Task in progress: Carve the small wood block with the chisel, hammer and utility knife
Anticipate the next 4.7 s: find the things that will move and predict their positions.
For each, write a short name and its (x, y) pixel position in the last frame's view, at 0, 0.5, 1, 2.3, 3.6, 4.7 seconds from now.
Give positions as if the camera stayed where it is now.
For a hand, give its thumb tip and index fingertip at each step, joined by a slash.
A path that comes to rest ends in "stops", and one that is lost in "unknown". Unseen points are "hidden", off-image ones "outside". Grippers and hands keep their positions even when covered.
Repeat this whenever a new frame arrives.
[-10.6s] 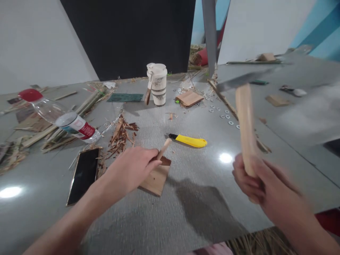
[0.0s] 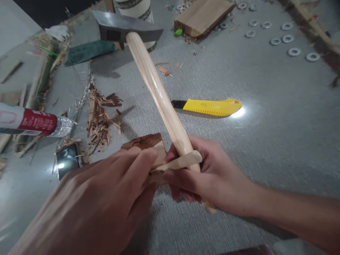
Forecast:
wooden-handled hammer: (165, 108) (163, 111) (159, 112) (274, 192) (294, 188) (306, 179)
wooden-handled chisel: (173, 165) (176, 174) (177, 174) (170, 159) (159, 165) (130, 162)
right hand: (161, 186)/(166, 169) (158, 196)/(165, 176) (151, 201)/(165, 175) outside (321, 241)/(322, 246) outside/(320, 246)

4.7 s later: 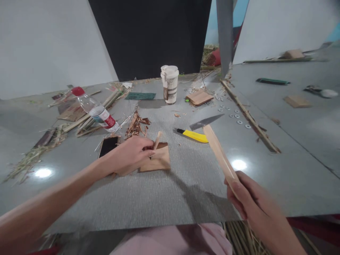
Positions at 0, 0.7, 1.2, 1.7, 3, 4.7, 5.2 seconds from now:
wooden-handled hammer: (223, 163) (223, 165) (231, 162) (233, 168) hidden (227, 169) (244, 162)
wooden-handled chisel: (156, 145) (177, 143) (180, 145) (181, 146) (158, 143) (172, 145) (170, 145)
small light wood block: hidden hidden hidden hidden (143, 151) (159, 149) (159, 150)
left hand: (155, 150)/(147, 157) (172, 148)/(169, 154) (176, 150)/(170, 154) (173, 150)/(169, 155) (141, 155)/(140, 155) (157, 153)/(153, 155) (155, 155)/(150, 155)
right hand: (228, 179)/(233, 200) (224, 175)/(226, 194) (232, 173)/(227, 184) (247, 182)/(254, 201) unknown

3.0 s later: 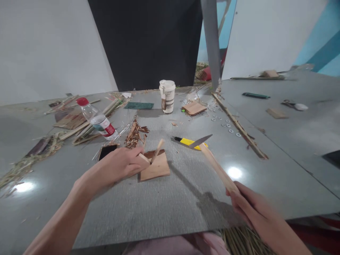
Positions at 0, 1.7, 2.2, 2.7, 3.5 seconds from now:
wooden-handled hammer: hidden (222, 174) (236, 166) (275, 158) (225, 143)
wooden-handled chisel: (157, 150) (171, 153) (169, 153) (169, 153) hidden
small light wood block: (143, 159) (158, 156) (158, 157) (157, 158) hidden
left hand: (141, 163)/(140, 163) (156, 160)/(152, 162) (154, 162)/(149, 163) (154, 161)/(150, 164) unknown

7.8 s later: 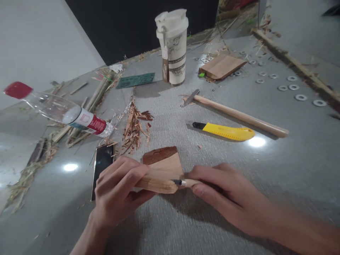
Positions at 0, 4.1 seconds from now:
wooden-handled chisel: (199, 185) (191, 184)
right hand: (188, 184)/(184, 193) (189, 188)/(203, 196)

